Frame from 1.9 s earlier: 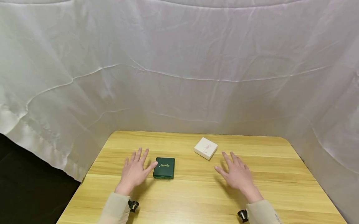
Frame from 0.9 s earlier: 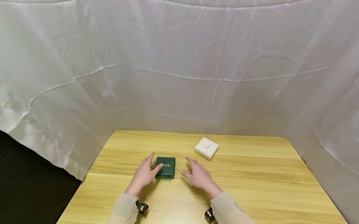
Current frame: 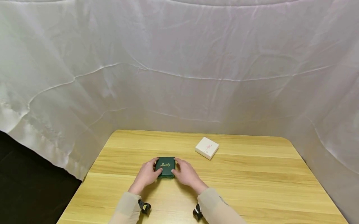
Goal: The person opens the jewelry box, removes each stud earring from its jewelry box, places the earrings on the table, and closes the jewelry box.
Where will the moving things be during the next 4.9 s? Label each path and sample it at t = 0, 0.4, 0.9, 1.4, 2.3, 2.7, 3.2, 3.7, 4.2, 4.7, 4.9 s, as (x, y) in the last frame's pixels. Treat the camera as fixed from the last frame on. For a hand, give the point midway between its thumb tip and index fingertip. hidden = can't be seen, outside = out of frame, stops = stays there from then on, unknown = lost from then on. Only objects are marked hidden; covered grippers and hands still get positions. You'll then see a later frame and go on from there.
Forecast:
green jewelry box lid with gold lettering: (165, 166) (166, 166) (172, 170) (184, 176) (196, 186) stops
green jewelry box base with black insert: (166, 177) (166, 178) (172, 181) (184, 189) (196, 200) stops
left hand: (161, 163) (162, 164) (167, 167) (179, 174) (189, 184) (191, 186) stops
right hand: (174, 164) (173, 164) (181, 168) (193, 174) (204, 185) (205, 187) (206, 185) (199, 187) (199, 189) stops

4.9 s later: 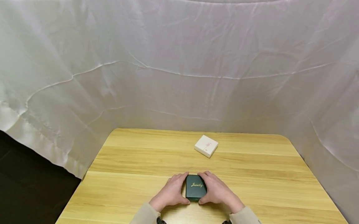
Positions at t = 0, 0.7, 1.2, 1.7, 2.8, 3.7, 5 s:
green jewelry box lid with gold lettering: (197, 186) (195, 185) (196, 185) (196, 185) (199, 183) (220, 172) (227, 163)
right hand: (198, 188) (198, 187) (198, 187) (198, 188) (201, 186) (221, 174) (230, 165)

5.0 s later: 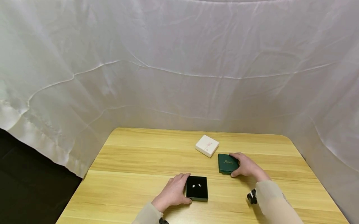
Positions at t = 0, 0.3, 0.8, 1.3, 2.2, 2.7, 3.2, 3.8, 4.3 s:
right hand: (231, 164) (231, 164) (231, 161) (217, 168) (200, 185) (199, 185) (200, 185) stops

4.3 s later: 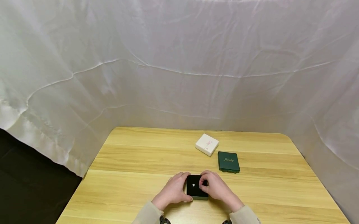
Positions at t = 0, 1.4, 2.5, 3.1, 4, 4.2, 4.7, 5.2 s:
small star stud earring: (200, 186) (218, 184) (246, 184) stops
right hand: (201, 186) (219, 184) (248, 184) (248, 180) (209, 180) (203, 184) (196, 185) (195, 185)

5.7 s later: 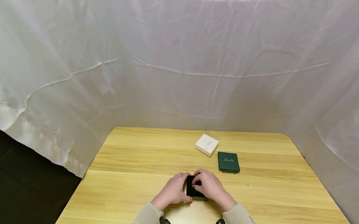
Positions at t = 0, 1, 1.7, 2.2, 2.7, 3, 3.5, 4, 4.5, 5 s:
small star stud earring: (193, 185) (195, 187) (219, 181) (242, 178) (249, 182) stops
right hand: (194, 186) (196, 187) (220, 181) (243, 179) (251, 182) (252, 183) (253, 182) (251, 176) (236, 165) (231, 162)

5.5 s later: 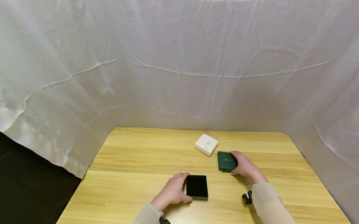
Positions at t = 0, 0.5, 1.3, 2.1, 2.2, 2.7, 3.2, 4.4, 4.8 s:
green jewelry box lid with gold lettering: (228, 161) (227, 162) (217, 161) (201, 168) (201, 169) (199, 174) (198, 179) (197, 182) (197, 183)
left hand: (192, 186) (192, 186) (192, 176) (196, 168) (196, 169) (193, 173) (192, 179) (192, 184) (192, 184)
right hand: (232, 163) (231, 164) (221, 163) (205, 169) (204, 170) (204, 175) (203, 180) (202, 184) (202, 185)

